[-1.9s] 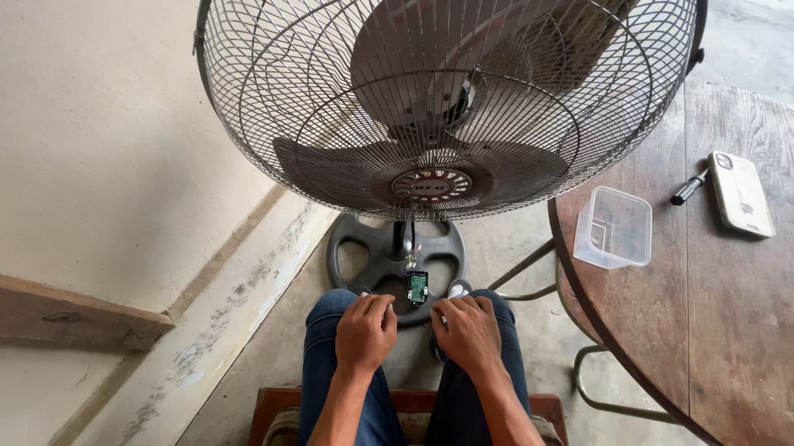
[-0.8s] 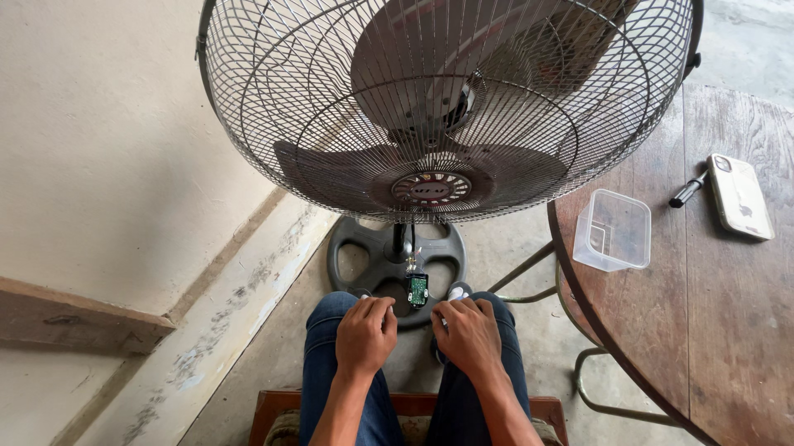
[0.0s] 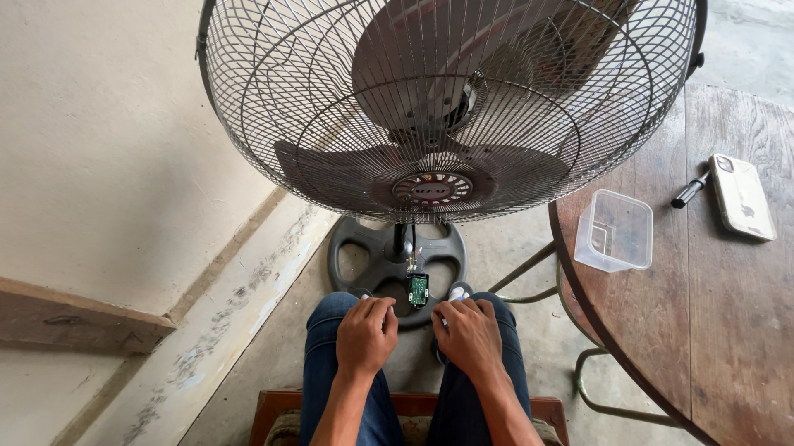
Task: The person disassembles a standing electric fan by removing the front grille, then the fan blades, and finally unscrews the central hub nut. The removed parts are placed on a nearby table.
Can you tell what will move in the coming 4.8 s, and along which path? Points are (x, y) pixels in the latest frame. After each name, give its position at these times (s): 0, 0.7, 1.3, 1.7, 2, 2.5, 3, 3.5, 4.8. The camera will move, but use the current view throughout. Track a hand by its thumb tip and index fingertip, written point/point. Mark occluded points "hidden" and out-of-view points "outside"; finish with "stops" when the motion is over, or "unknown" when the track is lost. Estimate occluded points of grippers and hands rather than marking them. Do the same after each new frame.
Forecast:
round wire front fan grille: (442, 126) (442, 126) (442, 126) (442, 126) (442, 126) (439, 128) (440, 128) (441, 125) (480, 111)
left hand: (390, 309)/(390, 301) (390, 309)/(390, 302) (391, 269)/(390, 254) (460, 29)/outside outside (489, 3)/outside (490, 4)/outside (488, 2)/outside (251, 104)/(246, 83)
right hand: (435, 313)/(440, 314) (434, 314)/(439, 314) (440, 287)/(441, 280) (508, 20)/(503, 8) outside outside outside outside (272, 81)/(267, 49)

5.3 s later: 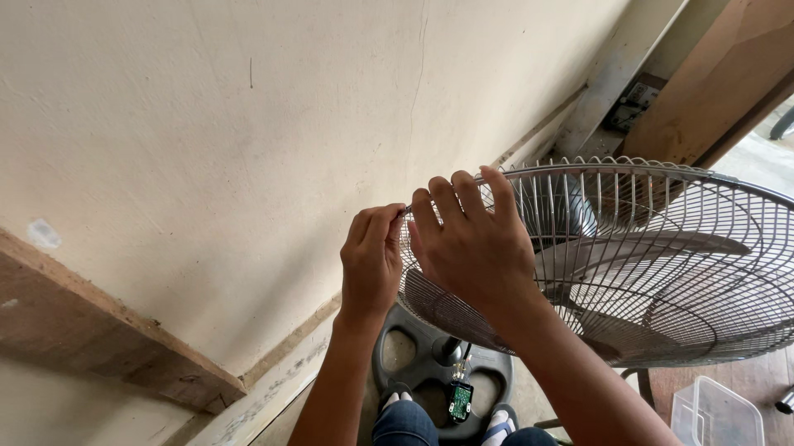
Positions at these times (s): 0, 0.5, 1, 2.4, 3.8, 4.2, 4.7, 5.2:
round wire front fan grille: (595, 275) (604, 276) (607, 278) (617, 286) (610, 273) (601, 267) (604, 271) (586, 273)
left hand: (402, 216)/(401, 206) (403, 222)/(399, 207) (397, 212)/(393, 205) (474, 245)/(426, 198) outside outside outside outside
right hand: (417, 221)/(434, 192) (423, 215)/(435, 200) (427, 213)/(439, 205) (481, 244)/(484, 213) outside outside/(786, 290) outside outside/(793, 290)

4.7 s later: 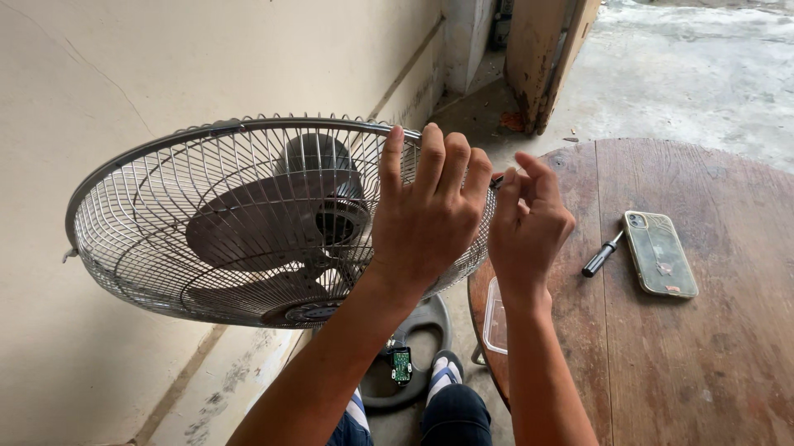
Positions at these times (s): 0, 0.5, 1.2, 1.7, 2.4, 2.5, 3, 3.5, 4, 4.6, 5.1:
round wire front fan grille: (285, 235) (280, 242) (284, 243) (284, 243) (309, 226) (308, 225) (309, 224) (301, 227) (239, 257) (284, 245) (275, 251)
left hand: (474, 168)/(464, 150) (476, 177)/(469, 157) (237, 292)/(181, 250) (183, 334)/(183, 311) (243, 312)/(250, 298) (245, 309)/(252, 298) (238, 308)/(251, 307) (236, 307)/(243, 296) (159, 310)/(135, 298) (143, 297)/(110, 280) (125, 305)/(97, 287)
right hand: (515, 172)/(520, 157) (516, 173)/(511, 166) (430, 240)/(485, 199) (339, 265)/(385, 220) (279, 240)/(283, 178) (279, 238)/(287, 175) (279, 239)/(283, 180) (266, 244)/(283, 182) (265, 254)/(286, 189) (468, 227)/(526, 201) (476, 228)/(516, 207)

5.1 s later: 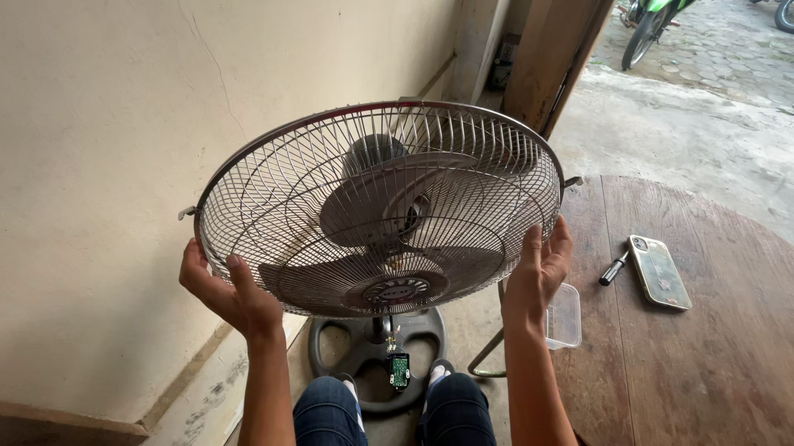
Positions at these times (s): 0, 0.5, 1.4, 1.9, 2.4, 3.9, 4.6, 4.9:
round wire front fan grille: (385, 221) (388, 239) (362, 259) (344, 246) (338, 251) (322, 278) (321, 304) (322, 297)
left hand: (232, 256)/(195, 240) (220, 283)/(187, 259) (156, 299)/(172, 281) (152, 279)/(166, 247) (153, 266)/(163, 230) (142, 282)/(167, 252) (114, 315)/(144, 276) (87, 341)/(74, 328)
right hand: (533, 228)/(559, 217) (545, 249)/(563, 234) (533, 309)/(536, 294) (545, 309)/(546, 293) (499, 309)/(488, 301) (478, 311)/(479, 305) (506, 346)/(492, 333) (546, 367)/(528, 332)

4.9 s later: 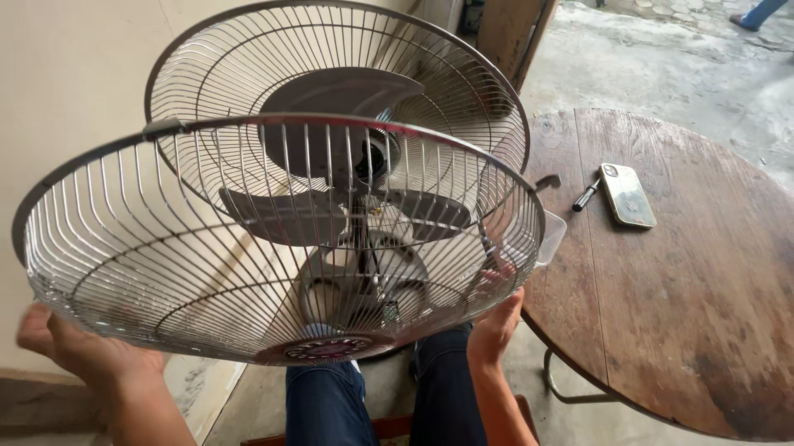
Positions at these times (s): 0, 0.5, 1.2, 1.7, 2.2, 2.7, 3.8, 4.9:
round wire front fan grille: (288, 245) (323, 274) (325, 286) (313, 290) (294, 278) (321, 309) (407, 212) (405, 266)
left hand: (48, 312)/(34, 302) (102, 397)/(84, 353) (117, 408)/(134, 385) (105, 424)/(132, 396) (100, 430)/(129, 409) outside/(148, 410) (252, 418)/(267, 390) (232, 404)/(218, 389)
right hand: (521, 299)/(504, 270) (565, 299)/(541, 273) (545, 311)/(551, 279) (542, 314)/(545, 281) (478, 228)/(495, 176) (467, 192)/(473, 153) (612, 140)/(594, 180) (645, 235)/(616, 265)

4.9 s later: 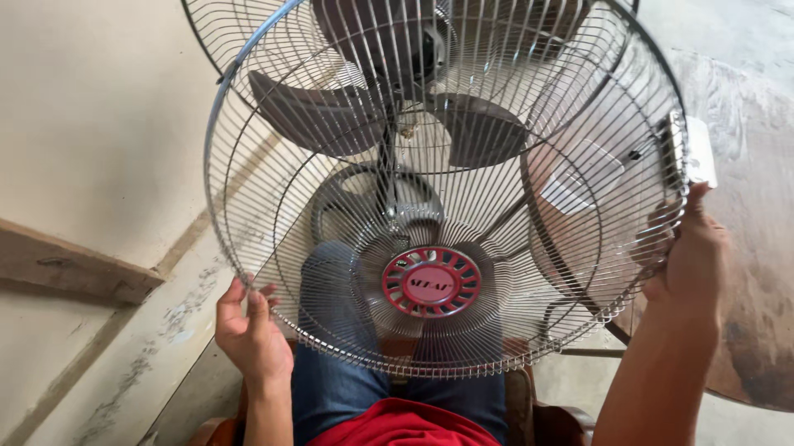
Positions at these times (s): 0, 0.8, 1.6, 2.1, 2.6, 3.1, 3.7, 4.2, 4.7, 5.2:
round wire front fan grille: (444, 186) (522, 201) (730, 249) (771, 256) (781, 234) (776, 221) stops
left hand: (256, 292)/(242, 278) (271, 252)/(292, 283) (528, 229)/(531, 218) (618, 207)/(607, 189) (666, 153)/(642, 144) (669, 165)/(624, 137) (681, 177)/(663, 147) (727, 255)/(720, 198) (713, 267)/(697, 212) (540, 264)/(513, 219)
right hand: (709, 188)/(666, 218) outside outside outside outside outside outside outside outside (559, 256)/(581, 221)

